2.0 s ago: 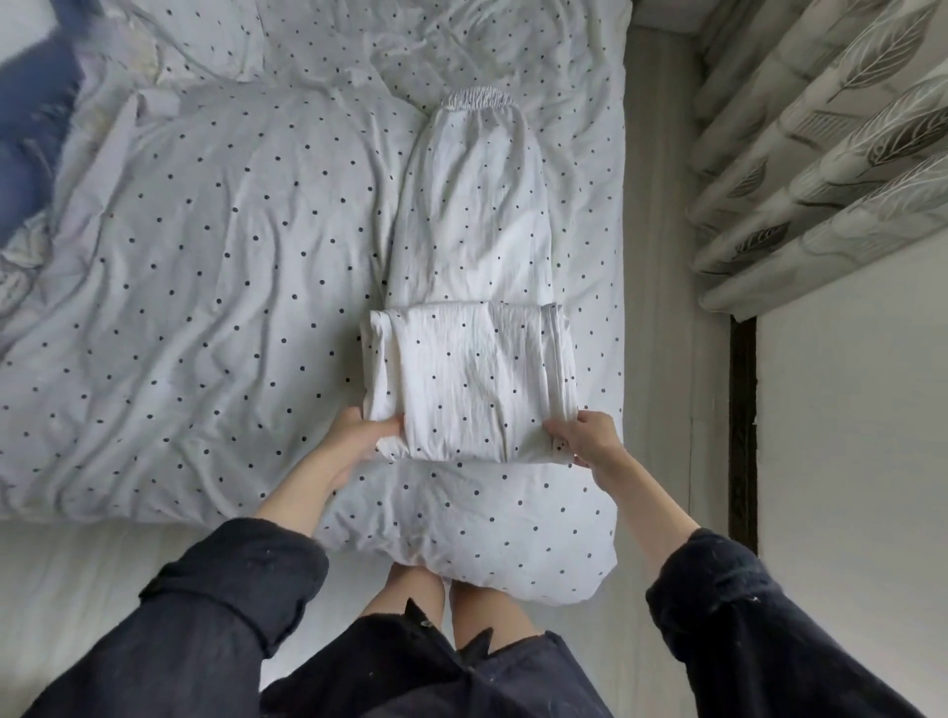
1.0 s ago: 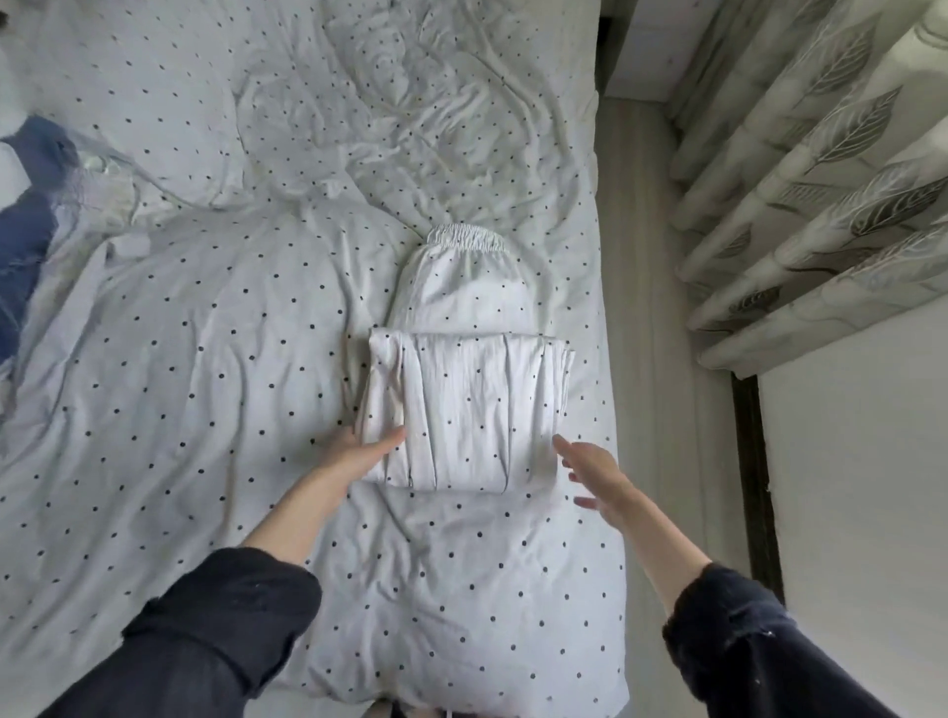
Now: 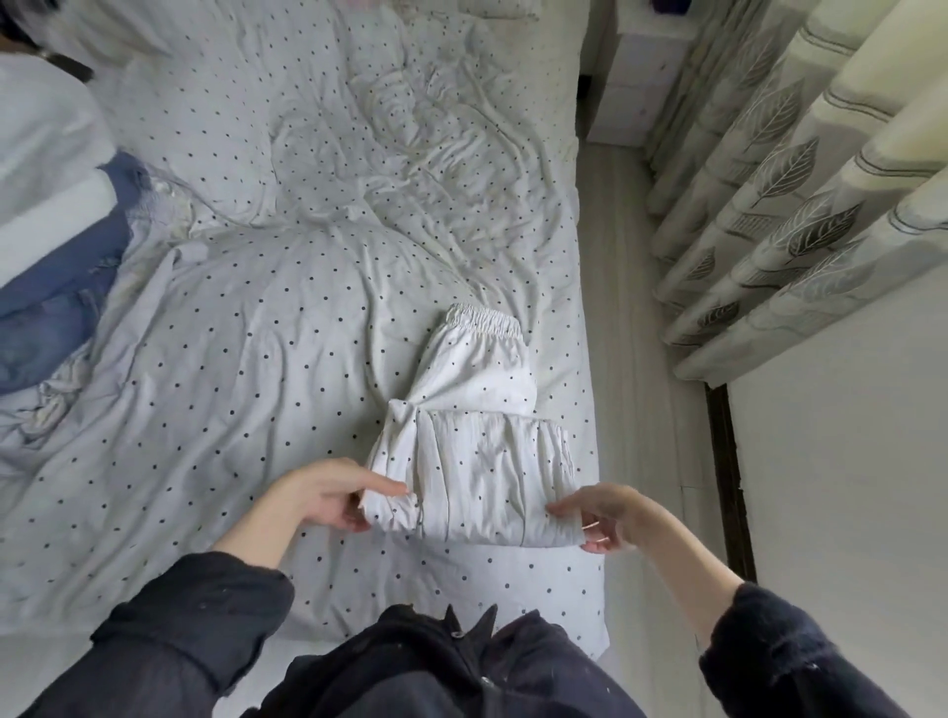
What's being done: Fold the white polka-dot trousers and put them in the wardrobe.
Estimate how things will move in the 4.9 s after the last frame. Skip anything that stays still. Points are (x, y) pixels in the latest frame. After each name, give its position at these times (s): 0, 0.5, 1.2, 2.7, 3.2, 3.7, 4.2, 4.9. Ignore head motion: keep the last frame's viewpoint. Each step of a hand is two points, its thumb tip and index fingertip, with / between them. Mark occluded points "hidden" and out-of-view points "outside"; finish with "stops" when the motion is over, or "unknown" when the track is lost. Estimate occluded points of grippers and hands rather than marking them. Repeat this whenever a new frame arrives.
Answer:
white polka-dot trousers: (474, 444) (488, 341) (476, 344) (425, 355) (420, 357) (418, 357) (331, 284) hidden
left hand: (409, 503)/(403, 503) (442, 294)/(425, 295) (436, 376)/(431, 376) (371, 365)/(369, 359) (367, 364)/(364, 357) (364, 359)/(367, 352) (241, 312)/(239, 298) unknown
right hand: (548, 525)/(562, 521) (549, 309)/(559, 310) (491, 364)/(499, 339) (469, 345)/(469, 345) (462, 347)/(461, 347) (456, 347)/(459, 349) (385, 255)/(388, 249) unknown

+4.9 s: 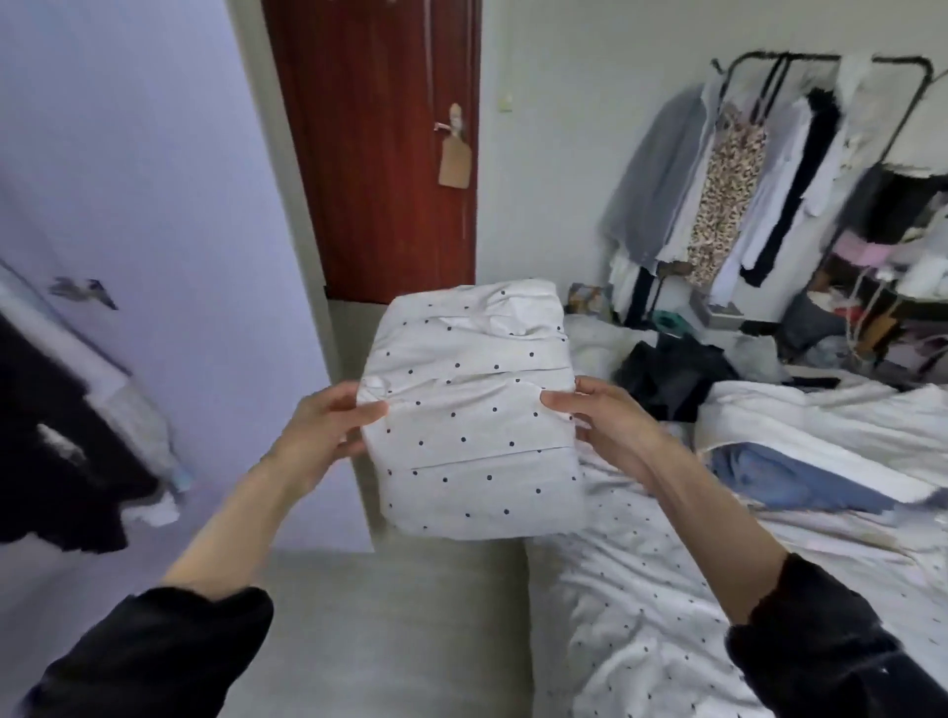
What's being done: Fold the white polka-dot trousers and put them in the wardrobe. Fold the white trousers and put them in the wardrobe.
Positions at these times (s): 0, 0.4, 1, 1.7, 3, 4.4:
white polka-dot trousers: (474, 410) (146, 345) outside outside outside hidden
left hand: (384, 406)/(387, 393) (9, 362)/(10, 347) outside outside outside (678, 278)/(692, 279)
right hand: (538, 402)/(539, 393) (215, 312)/(213, 304) outside outside outside (725, 293)/(720, 292)

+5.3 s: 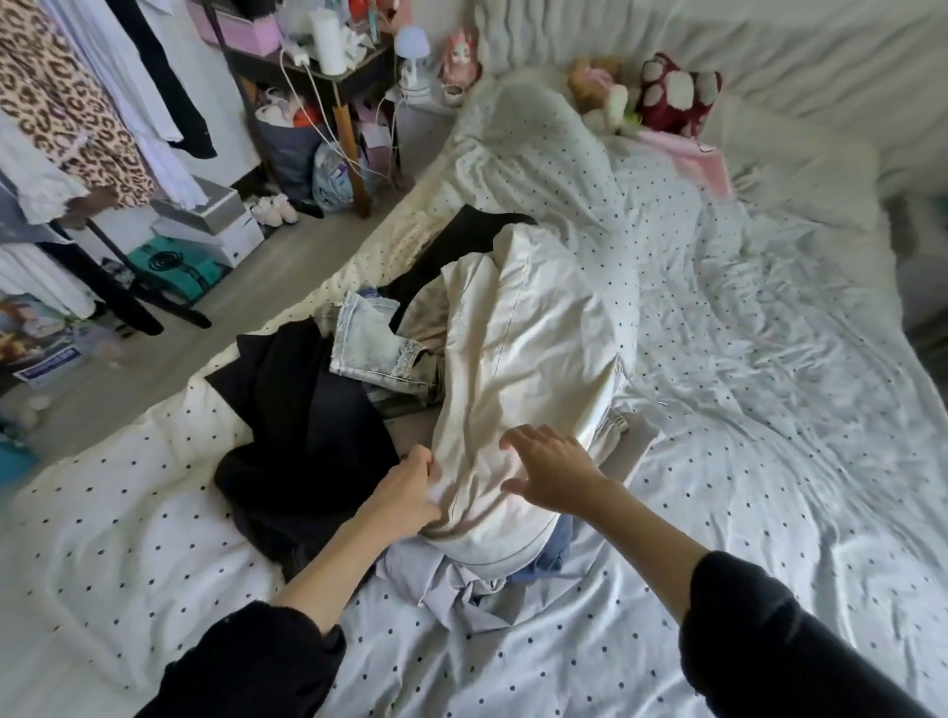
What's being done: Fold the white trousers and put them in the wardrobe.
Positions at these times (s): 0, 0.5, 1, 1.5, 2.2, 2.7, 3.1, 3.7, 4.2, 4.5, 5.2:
plain white trousers: (518, 378) (513, 354) (664, 387) (625, 425) (598, 395) (757, 508) outside outside (867, 646) (884, 530) (867, 491)
left hand: (438, 512)/(431, 474) (544, 206)/(543, 200) (726, 369)/(706, 379) (609, 387)/(587, 378) (552, 347)/(545, 319) (816, 430)/(825, 375) (945, 682)/outside (811, 596)/(717, 567) (805, 484)/(794, 459) (879, 360)/(867, 339) (783, 451)/(756, 414)
right hand: (500, 483)/(498, 444) (601, 323)/(599, 329) (897, 293)/(867, 293) (739, 422)/(737, 402) (711, 379)/(711, 393) outside outside outside (934, 520)/(934, 531) outside (876, 518)/(870, 509)

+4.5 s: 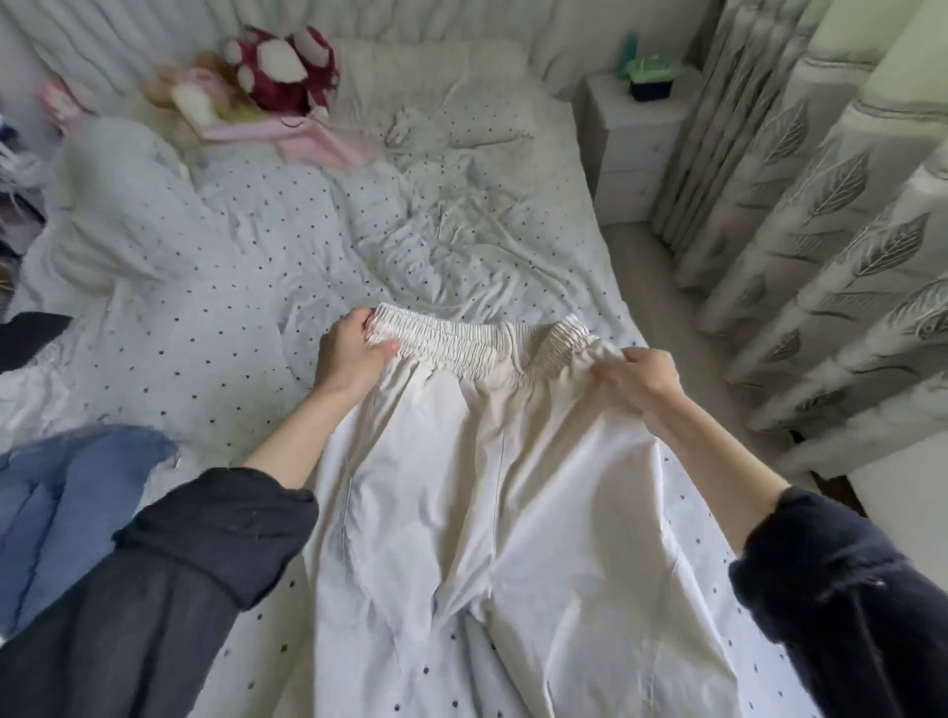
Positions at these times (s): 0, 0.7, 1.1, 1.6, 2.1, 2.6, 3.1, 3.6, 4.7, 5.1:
plain white trousers: (496, 533) (511, 468) (495, 509) (427, 571) outside outside outside outside outside outside
left hand: (395, 341)/(383, 318) (407, 470)/(383, 431) (259, 607)/(215, 536) outside outside outside outside outside outside outside
right hand: (590, 357)/(605, 376) (519, 501)/(525, 483) (480, 610)/(495, 562) outside/(344, 705) outside outside outside outside outside outside

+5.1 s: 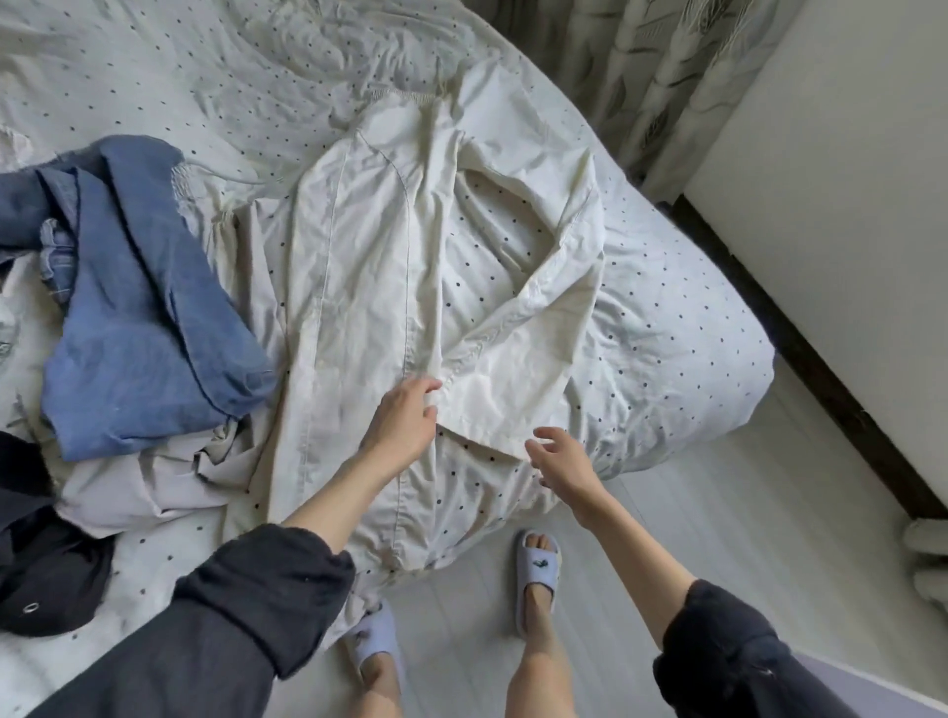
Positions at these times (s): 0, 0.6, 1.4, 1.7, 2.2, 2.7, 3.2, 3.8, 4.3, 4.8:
plain white trousers: (430, 281) (455, 252) (582, 249) (597, 242) (595, 267) (593, 294) (556, 369) (475, 356) (439, 355) (490, 347)
left hand: (426, 401)/(436, 377) (581, 392)/(571, 396) (625, 395)/(607, 400) (631, 392)/(612, 402) (634, 419)/(630, 423) (619, 450)/(612, 441) (555, 515)/(566, 531) (384, 577)/(359, 561) (286, 550)/(287, 556) (451, 528)/(458, 502)
right hand: (529, 440)/(532, 430) (577, 352)/(591, 383) (735, 390)/(737, 407) (746, 387)/(747, 400) (767, 409)/(771, 416) (765, 460)/(782, 463) (736, 548)/(770, 547) (587, 541)/(581, 515) (452, 530)/(440, 504) (411, 450)/(432, 451)

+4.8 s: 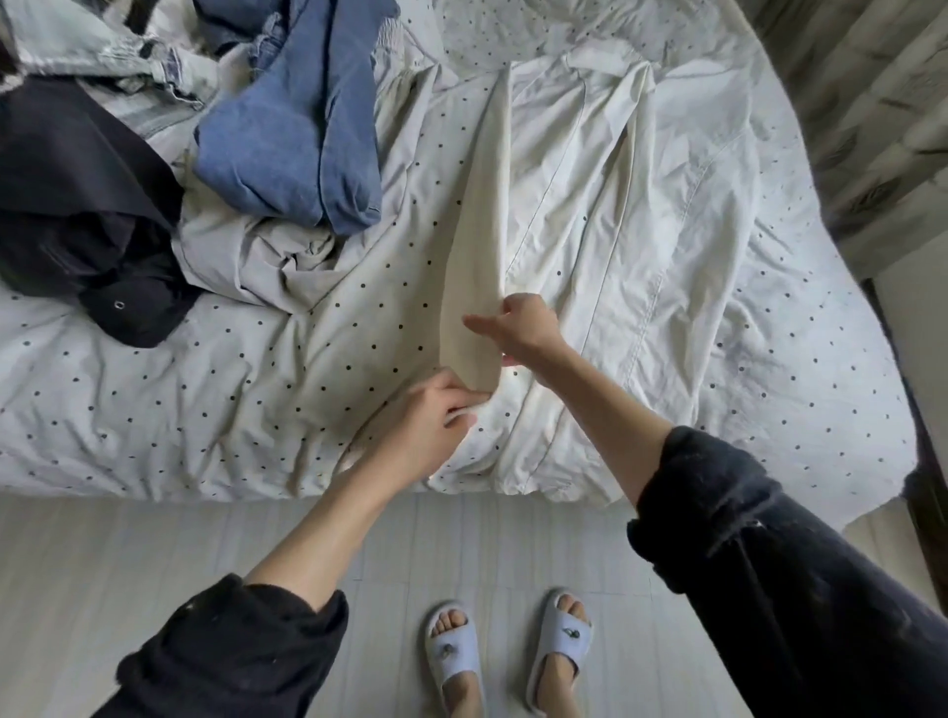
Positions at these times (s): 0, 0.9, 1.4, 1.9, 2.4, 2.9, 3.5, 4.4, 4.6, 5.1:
plain white trousers: (592, 252) (651, 300) (670, 240) (656, 195) (652, 176) (720, 109) (699, 154) (694, 186) (690, 197) (688, 191)
left hand: (466, 407)/(485, 390) (643, 535)/(646, 510) (600, 274)/(609, 271) (594, 68)/(595, 77) (588, 60)/(589, 64) outside (650, 107)/(644, 115) (633, 155)/(632, 160) (634, 161)/(628, 161) (654, 96)/(642, 91)
right hand: (466, 316)/(485, 329) (689, 439)/(681, 438) (721, 270)/(704, 275) (685, 81)/(688, 70) (618, 117)/(623, 111) (763, 32)/(730, 46) (756, 66)/(732, 101) (758, 164)/(744, 181) (760, 188)/(760, 206) (770, 141)/(762, 172)

